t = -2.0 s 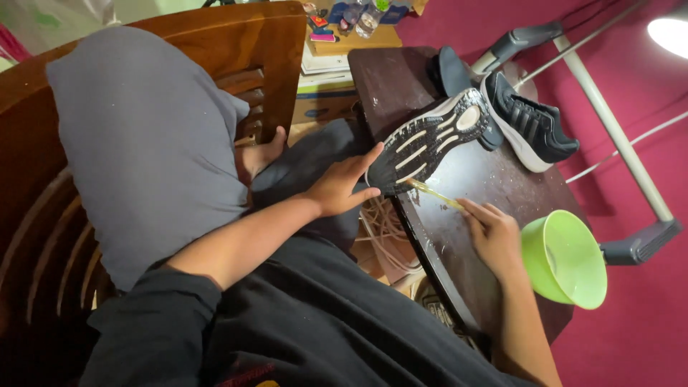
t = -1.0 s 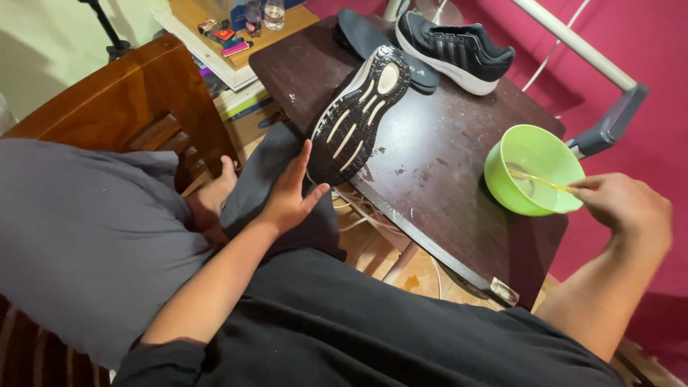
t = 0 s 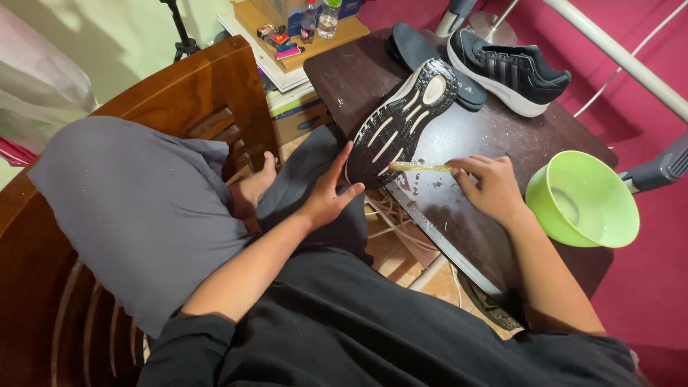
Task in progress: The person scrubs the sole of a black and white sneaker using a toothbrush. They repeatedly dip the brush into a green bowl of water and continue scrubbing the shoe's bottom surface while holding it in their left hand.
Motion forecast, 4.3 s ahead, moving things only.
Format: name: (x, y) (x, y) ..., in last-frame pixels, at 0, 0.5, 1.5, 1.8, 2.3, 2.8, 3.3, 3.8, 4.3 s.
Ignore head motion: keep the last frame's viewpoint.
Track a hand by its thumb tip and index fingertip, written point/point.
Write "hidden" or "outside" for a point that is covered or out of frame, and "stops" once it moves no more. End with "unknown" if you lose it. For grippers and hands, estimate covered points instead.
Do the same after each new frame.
black and white sneaker: (401, 124) (396, 123) (390, 126) (392, 127) (393, 126) (398, 125) (393, 127) (384, 131) (386, 131)
yellow toothbrush: (425, 167) (401, 161) (383, 181) (388, 163) (394, 154) (395, 192) (398, 192) (400, 172) (394, 161)
left hand: (361, 183)/(349, 140) (360, 186)/(347, 140) (363, 192)/(347, 138) (364, 192)/(347, 137) (365, 190)/(349, 135) (362, 191)/(349, 140) (348, 176)/(346, 143) (345, 177)/(345, 144) (359, 194)/(344, 140)
right hand: (454, 175)/(440, 171) (429, 161)/(420, 159) (417, 166)/(411, 167) (419, 163)/(414, 159) (419, 175)/(414, 171) (427, 195)/(419, 190) (427, 197)/(419, 189) (425, 186)/(419, 179) (420, 182)/(412, 177)

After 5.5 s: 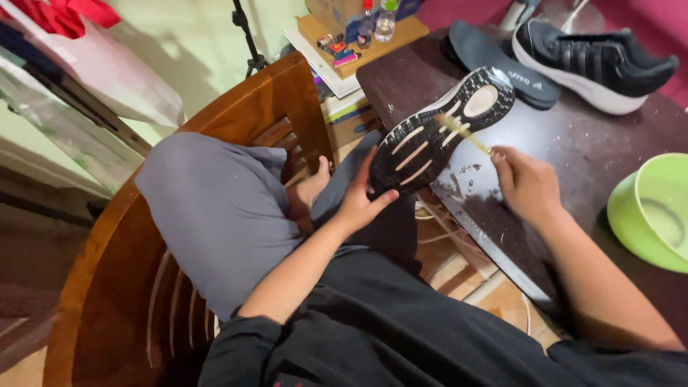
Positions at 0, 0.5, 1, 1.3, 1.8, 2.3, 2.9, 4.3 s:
yellow toothbrush: (469, 135) (470, 134) (466, 133) (454, 133) (429, 162) (441, 150) (437, 190) (449, 168)
left hand: (397, 192)/(374, 146) (401, 203)/(378, 147) (405, 204)/(384, 148) (405, 206)/(380, 149) (405, 208)/(380, 151) (402, 209)/(379, 153) (412, 210)/(387, 146) (408, 220)/(390, 152)
right hand: (492, 162)/(486, 154) (490, 161)/(492, 161) (487, 165)/(495, 170) (472, 171)/(474, 169) (460, 185)/(461, 179) (471, 179)/(468, 177) (463, 205)/(462, 202) (470, 196)/(475, 202)

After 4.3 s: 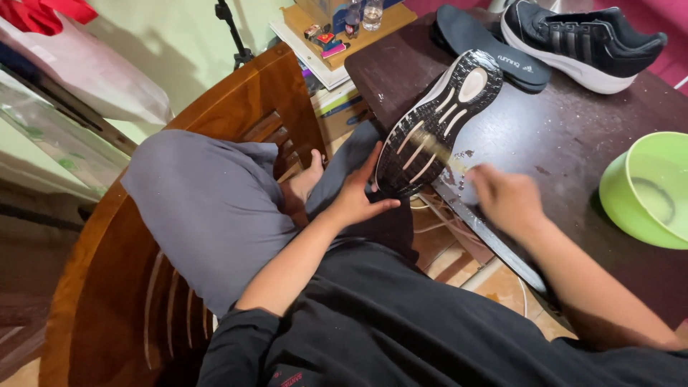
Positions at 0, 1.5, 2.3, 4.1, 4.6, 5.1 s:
yellow toothbrush: (443, 154) (467, 134) (452, 162) (542, 149) (509, 161) (479, 171)
left hand: (404, 208)/(382, 140) (399, 197)/(379, 140) (395, 195)/(376, 139) (392, 188)/(378, 140) (397, 193)/(379, 137) (392, 185)/(375, 135)
right hand: (465, 181)/(470, 187) (484, 164)/(490, 171) (479, 182)/(484, 193) (589, 171)/(584, 190) unknown

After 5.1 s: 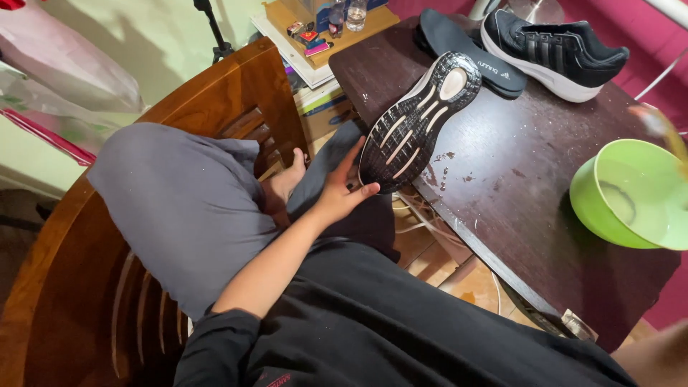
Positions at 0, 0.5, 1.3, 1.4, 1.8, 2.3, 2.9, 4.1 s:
yellow toothbrush: (461, 175) (434, 184) (428, 187) (439, 176) (453, 169) (451, 170) (451, 155) (413, 175)
left hand: (378, 187)/(361, 138) (376, 188)/(364, 148) (378, 187)/(368, 152) (380, 189)/(369, 153) (380, 191)/(371, 155) (380, 195)/(371, 158) stops

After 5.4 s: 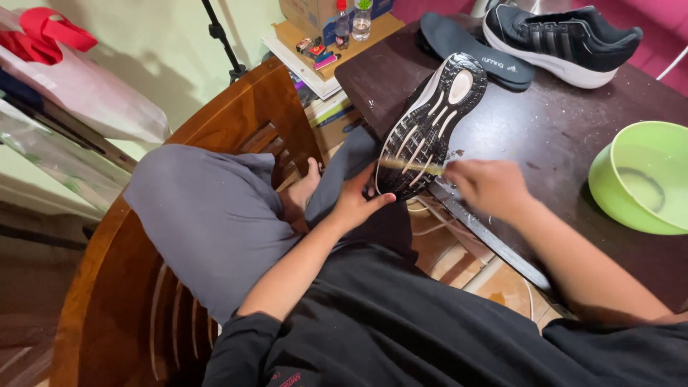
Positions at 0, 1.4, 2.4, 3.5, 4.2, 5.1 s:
yellow toothbrush: (415, 167) (436, 151) (451, 149) (427, 155) (451, 144) (449, 131)
left hand: (395, 199)/(380, 162) (391, 200)/(372, 147) stops
right hand: (452, 167)/(459, 171) (468, 163)/(466, 162) (466, 153)/(484, 149) (445, 134)/(464, 115) (462, 131)/(475, 115) (461, 125)/(479, 113)

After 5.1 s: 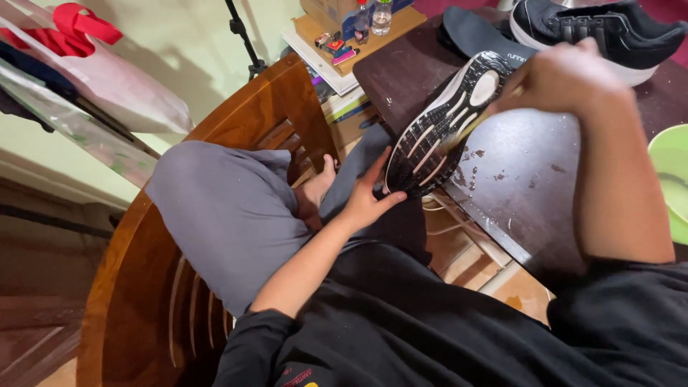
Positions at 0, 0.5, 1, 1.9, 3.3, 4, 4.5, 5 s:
black and white sneaker: (446, 125) (443, 122) (443, 125) (444, 124) (446, 125) (436, 135) (446, 125) (445, 125)
yellow toothbrush: (467, 129) (444, 153) (461, 137) (453, 105) (454, 96) (417, 145) (460, 99) (463, 131)
right hand: (480, 124)/(499, 111) (465, 135)/(486, 123) (476, 128)/(497, 113) (469, 98)/(488, 89) (480, 79)/(505, 77) (435, 124)/(454, 109) (475, 90)/(497, 87) (482, 122)/(495, 115)

